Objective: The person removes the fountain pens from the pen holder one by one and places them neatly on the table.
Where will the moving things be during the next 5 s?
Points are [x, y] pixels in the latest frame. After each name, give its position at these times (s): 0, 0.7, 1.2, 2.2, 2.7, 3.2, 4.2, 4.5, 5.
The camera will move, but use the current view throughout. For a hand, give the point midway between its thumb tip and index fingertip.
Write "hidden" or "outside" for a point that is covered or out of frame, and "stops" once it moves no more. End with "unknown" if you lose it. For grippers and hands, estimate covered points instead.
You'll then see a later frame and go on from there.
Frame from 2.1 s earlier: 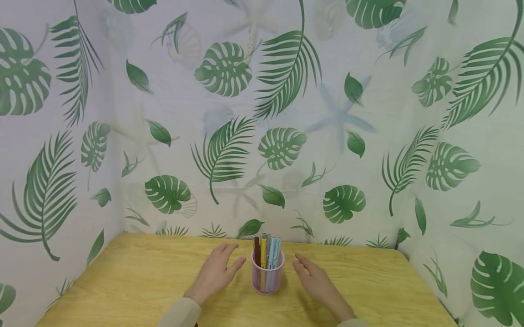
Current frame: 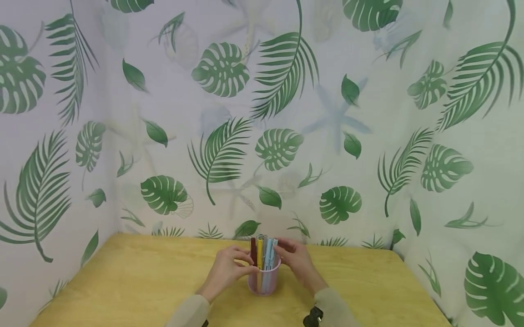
light blue fountain pen: [273, 258] [273, 260] [275, 257] [277, 251] [278, 251] [280, 247] [285, 242] stops
right hand: [281, 235] [282, 236] [286, 232] [288, 224] [289, 224] [293, 220] [300, 214] stops

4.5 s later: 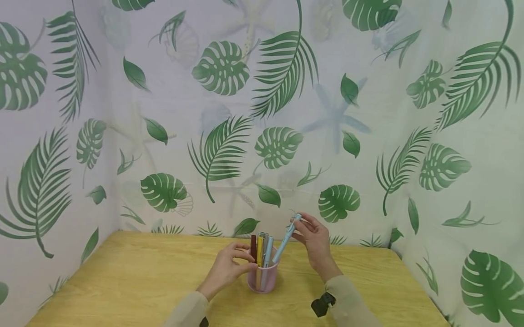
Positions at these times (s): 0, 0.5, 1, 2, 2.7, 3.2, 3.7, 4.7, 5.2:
light blue fountain pen: [286, 239] [287, 239] [293, 245] [294, 261] [294, 272] [294, 276] [294, 280] [293, 286] [293, 287]
right hand: [301, 212] [303, 212] [306, 218] [303, 230] [298, 240] [297, 244] [295, 249] [295, 258] [295, 259]

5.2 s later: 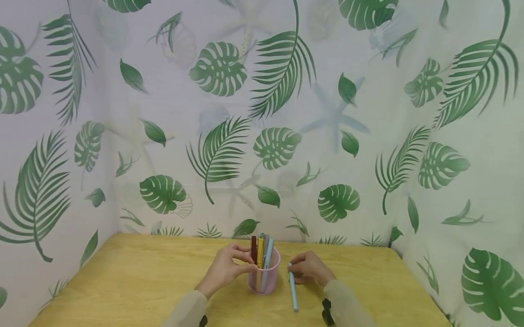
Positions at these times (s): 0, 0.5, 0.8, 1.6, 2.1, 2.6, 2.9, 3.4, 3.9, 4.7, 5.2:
right hand: [295, 259] [297, 255] [297, 250] [294, 246] [292, 242] [289, 239] [285, 239] [281, 236] [277, 235] [281, 236] [285, 230]

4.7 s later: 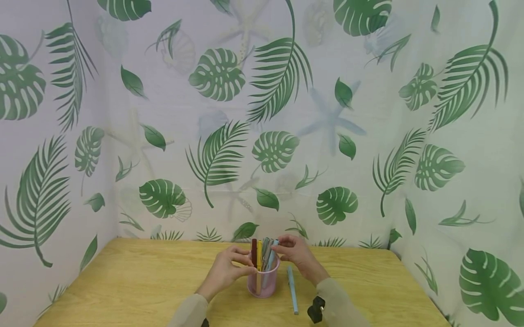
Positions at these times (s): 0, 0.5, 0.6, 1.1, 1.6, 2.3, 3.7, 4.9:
light blue fountain pen: [271, 260] [272, 258] [273, 257] [275, 254] [276, 249] [281, 244] [291, 252] [302, 272]
right hand: [280, 238] [284, 233] [284, 232] [288, 228] [288, 226] [294, 219] [301, 226] [305, 243]

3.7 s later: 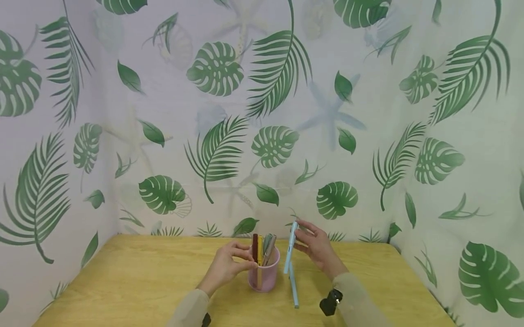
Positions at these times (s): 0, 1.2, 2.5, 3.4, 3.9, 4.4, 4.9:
light blue fountain pen: [291, 247] [302, 267] [304, 284] stops
right hand: [301, 221] [305, 238] [305, 255] [306, 257] [306, 258] [308, 251] [301, 245]

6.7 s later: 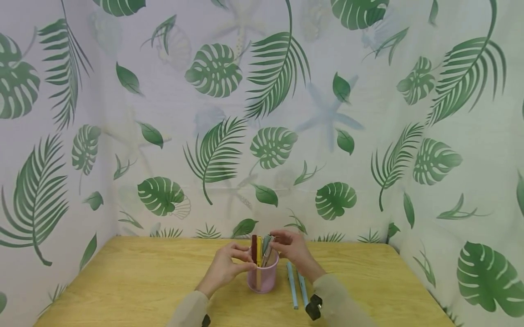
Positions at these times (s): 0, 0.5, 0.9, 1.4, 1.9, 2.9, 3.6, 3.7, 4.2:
pale pinkish-grey fountain pen: [267, 255] [268, 255] [268, 254] [270, 252] [274, 248] [279, 241] [287, 243] [289, 246] [300, 259]
right hand: [278, 232] [279, 233] [279, 233] [284, 227] [287, 223] [295, 214] [298, 213] [299, 214] [301, 224]

